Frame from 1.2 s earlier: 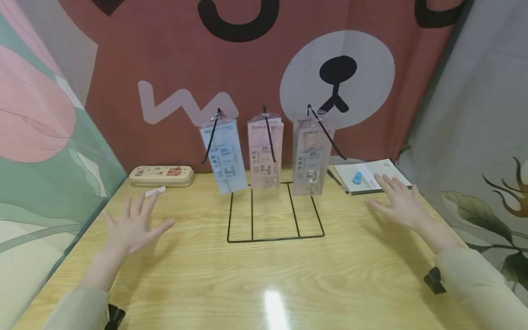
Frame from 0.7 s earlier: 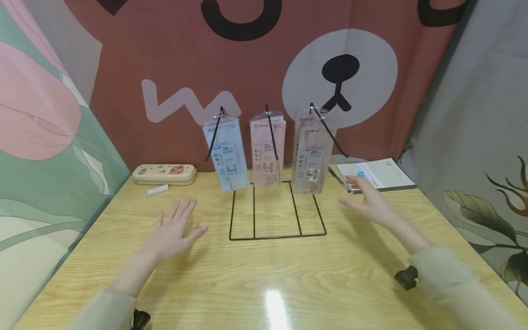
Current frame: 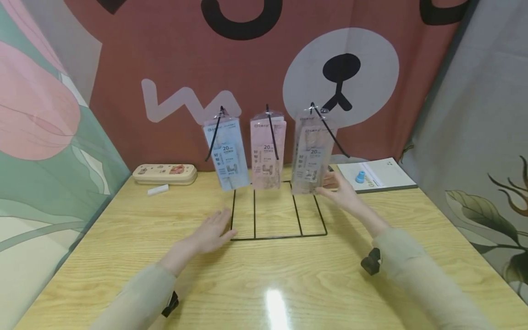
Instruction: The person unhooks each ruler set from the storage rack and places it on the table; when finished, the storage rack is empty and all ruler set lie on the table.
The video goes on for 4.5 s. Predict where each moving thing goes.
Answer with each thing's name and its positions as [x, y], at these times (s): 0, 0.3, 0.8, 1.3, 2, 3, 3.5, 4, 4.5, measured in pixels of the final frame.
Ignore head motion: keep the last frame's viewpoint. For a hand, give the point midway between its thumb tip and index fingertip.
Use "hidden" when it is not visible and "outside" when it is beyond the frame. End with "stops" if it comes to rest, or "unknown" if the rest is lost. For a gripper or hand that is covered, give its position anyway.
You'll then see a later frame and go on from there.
gray ruler set pack: [312, 156] [314, 160] [323, 184] [353, 221] [377, 227] [366, 227] stops
gray ruler set pack: hidden hidden [311, 144] [311, 144] [311, 144] [311, 144] [311, 144] [314, 152] [337, 185]
right hand: [321, 183] [317, 186] [328, 210] [359, 251] [389, 240] [345, 182] [317, 166] [315, 176] [343, 214]

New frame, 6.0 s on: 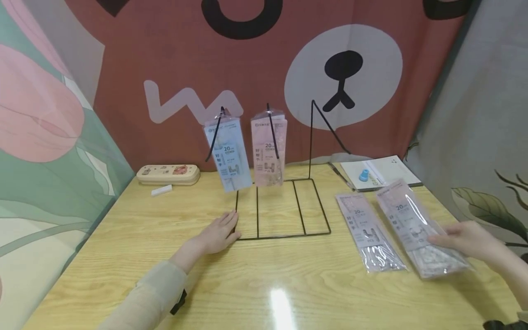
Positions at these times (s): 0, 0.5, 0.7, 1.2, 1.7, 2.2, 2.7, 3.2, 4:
gray ruler set pack: [418, 229] [401, 229] stops
pink ruler set pack: [269, 149] [269, 149] [269, 149] [269, 149] [269, 149] [269, 152] [269, 159] [274, 192] [302, 234]
right hand: [437, 235] [429, 226] [412, 210] [336, 192] [297, 176] [281, 175] [275, 186] [283, 222] [322, 270]

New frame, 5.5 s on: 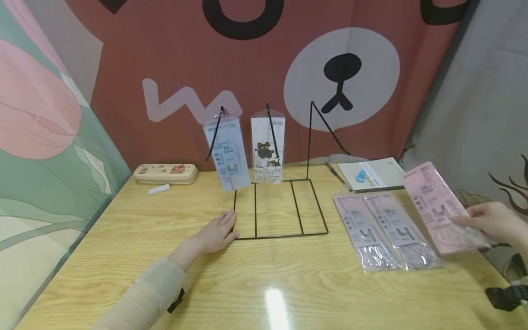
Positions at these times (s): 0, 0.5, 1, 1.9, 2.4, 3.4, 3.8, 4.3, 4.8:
blue ruler set pack: [227, 153] [227, 153] [227, 153] [227, 153] [227, 153] [227, 153] [227, 153] [230, 153] [226, 168]

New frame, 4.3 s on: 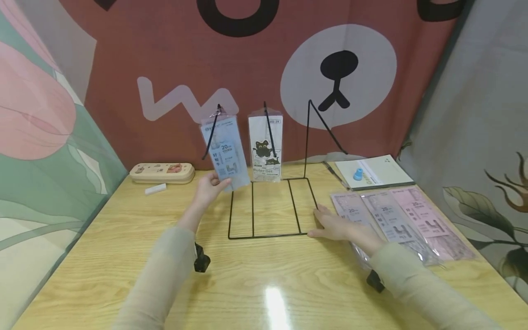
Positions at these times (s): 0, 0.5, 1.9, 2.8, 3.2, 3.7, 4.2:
blue ruler set pack: [226, 152] [222, 167] [185, 227] [201, 241] stops
left hand: [228, 177] [227, 194] [180, 243] [181, 212] [199, 183] [214, 172] [228, 168]

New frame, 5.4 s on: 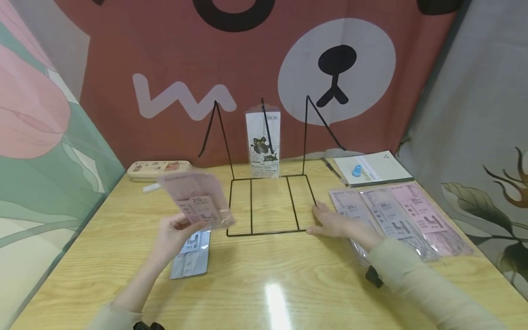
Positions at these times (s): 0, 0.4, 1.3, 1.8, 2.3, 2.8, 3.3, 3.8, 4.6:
pink ruler set pack: [198, 200] [136, 197] [164, 231] stops
white ruler set pack with black cats: [263, 143] [263, 143] [263, 143] [263, 143] [263, 143] [263, 143] [263, 143] [268, 146] [269, 211]
left hand: [206, 219] [145, 229] [156, 244] [154, 217] [196, 181] [230, 167] [258, 160] [271, 171] [265, 229]

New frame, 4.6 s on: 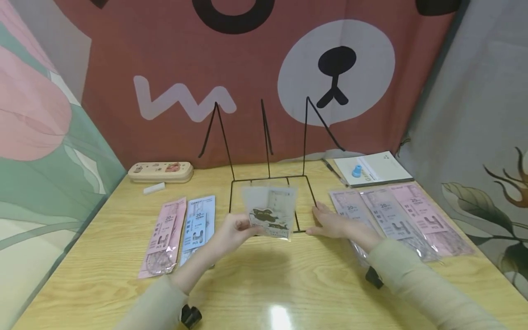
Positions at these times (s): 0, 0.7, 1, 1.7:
white ruler set pack with black cats: [270, 212] [132, 201] [118, 228] [131, 236]
left hand: [266, 230] [132, 234] [111, 250] [116, 247]

